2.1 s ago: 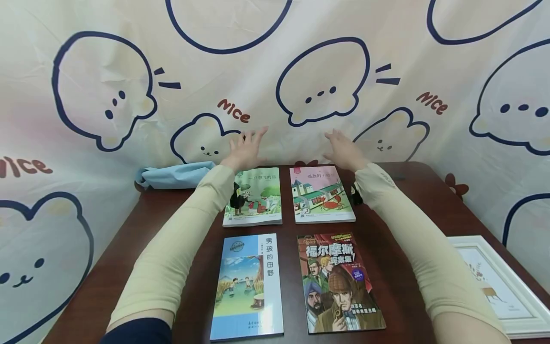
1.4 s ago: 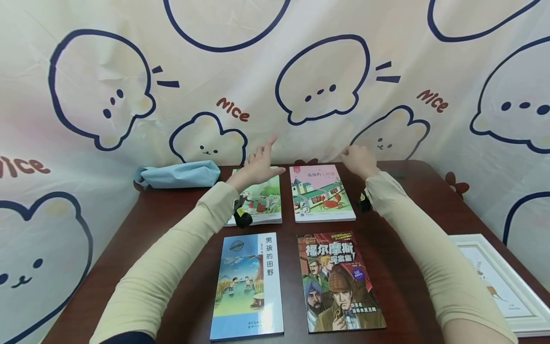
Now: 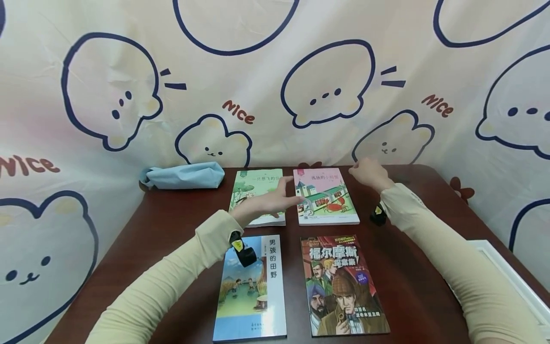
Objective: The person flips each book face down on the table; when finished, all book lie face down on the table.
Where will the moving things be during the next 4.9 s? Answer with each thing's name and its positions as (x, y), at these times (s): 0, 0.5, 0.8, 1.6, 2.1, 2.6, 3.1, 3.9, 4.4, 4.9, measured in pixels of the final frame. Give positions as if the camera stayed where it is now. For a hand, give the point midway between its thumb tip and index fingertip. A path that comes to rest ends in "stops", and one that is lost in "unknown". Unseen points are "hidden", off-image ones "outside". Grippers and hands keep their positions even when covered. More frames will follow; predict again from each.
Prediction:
left hand: (294, 185) (294, 194) (296, 197) (300, 203) (299, 205) (296, 200) (296, 210) (297, 211) (298, 207) (297, 205)
right hand: (347, 173) (347, 174) (348, 175) (344, 172) (340, 174) (335, 175) (333, 176) (328, 171) stops

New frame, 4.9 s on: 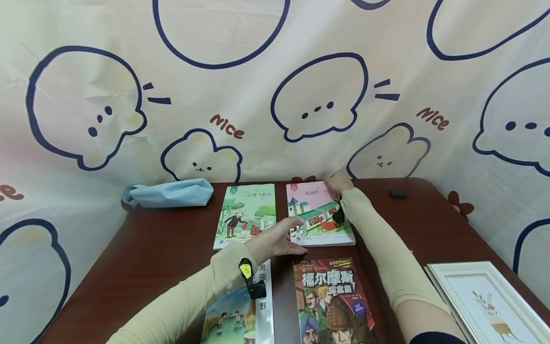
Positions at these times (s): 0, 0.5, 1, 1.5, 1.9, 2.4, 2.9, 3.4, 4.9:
right hand: (323, 182) (322, 182) (321, 183) (318, 172) (321, 181) (322, 180) (323, 182) (325, 183) (327, 175)

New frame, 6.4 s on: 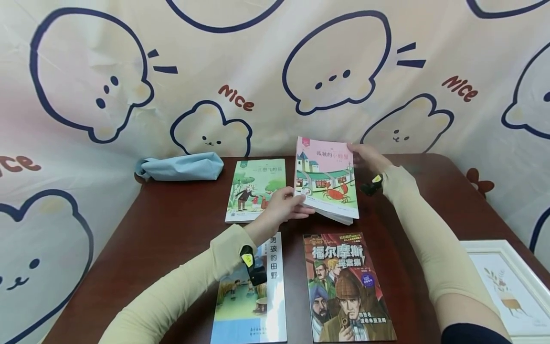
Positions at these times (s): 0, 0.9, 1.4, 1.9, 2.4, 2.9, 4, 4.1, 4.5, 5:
left hand: (299, 197) (300, 192) (299, 191) (300, 191) (300, 189) (301, 188) (304, 186) stops

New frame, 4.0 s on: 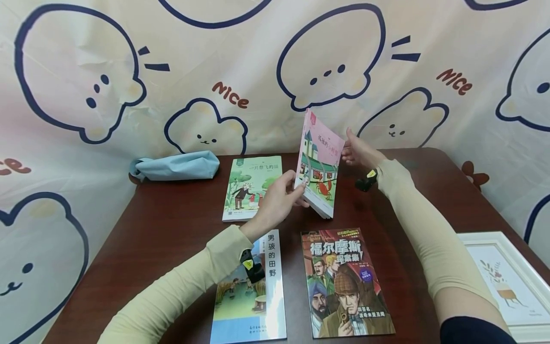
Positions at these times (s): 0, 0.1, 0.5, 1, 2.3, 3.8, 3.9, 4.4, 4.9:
pink children's book: (319, 163) (319, 163) (318, 163) (319, 162) (319, 162) (320, 161) (321, 161) (326, 161) (332, 158)
left hand: (301, 183) (301, 183) (300, 182) (301, 181) (305, 182) (307, 187) (307, 188) (312, 191) (313, 194)
right hand: (336, 139) (336, 139) (335, 139) (334, 140) (331, 139) (323, 139) (324, 138) (328, 139) (333, 135)

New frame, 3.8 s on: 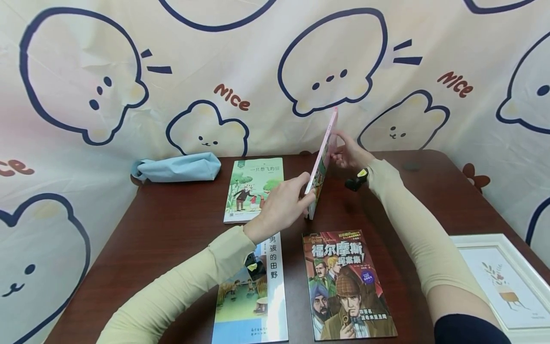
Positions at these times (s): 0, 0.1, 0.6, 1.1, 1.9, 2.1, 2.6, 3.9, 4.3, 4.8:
pink children's book: (321, 163) (322, 163) (327, 163) (333, 160) (337, 163) (339, 164) (339, 167) (333, 173) (332, 173) (327, 174)
left hand: (308, 189) (308, 190) (313, 193) (314, 196) (314, 199) (314, 201) (313, 203) (305, 205) (306, 208) (300, 208)
right hand: (324, 141) (325, 140) (329, 141) (334, 137) (333, 142) (330, 144) (334, 149) unknown

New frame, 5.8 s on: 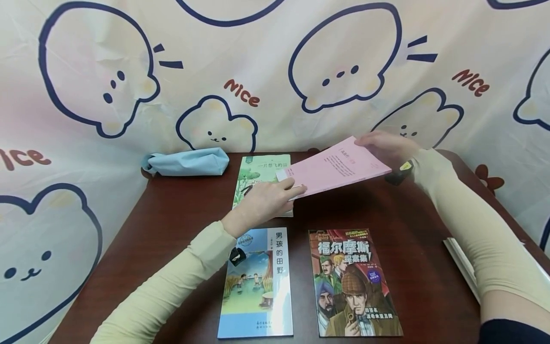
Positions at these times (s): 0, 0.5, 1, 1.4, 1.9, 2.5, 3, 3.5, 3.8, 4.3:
pink children's book: (333, 167) (328, 170) (330, 173) (334, 174) (334, 177) (330, 177) (329, 179) (328, 182) (328, 185) (337, 184)
left hand: (294, 196) (293, 198) (307, 202) (318, 204) (330, 205) (332, 206) (333, 213) (331, 218) (329, 221) (311, 173)
right hand: (346, 144) (342, 148) (342, 146) (342, 147) (337, 147) (334, 150) stops

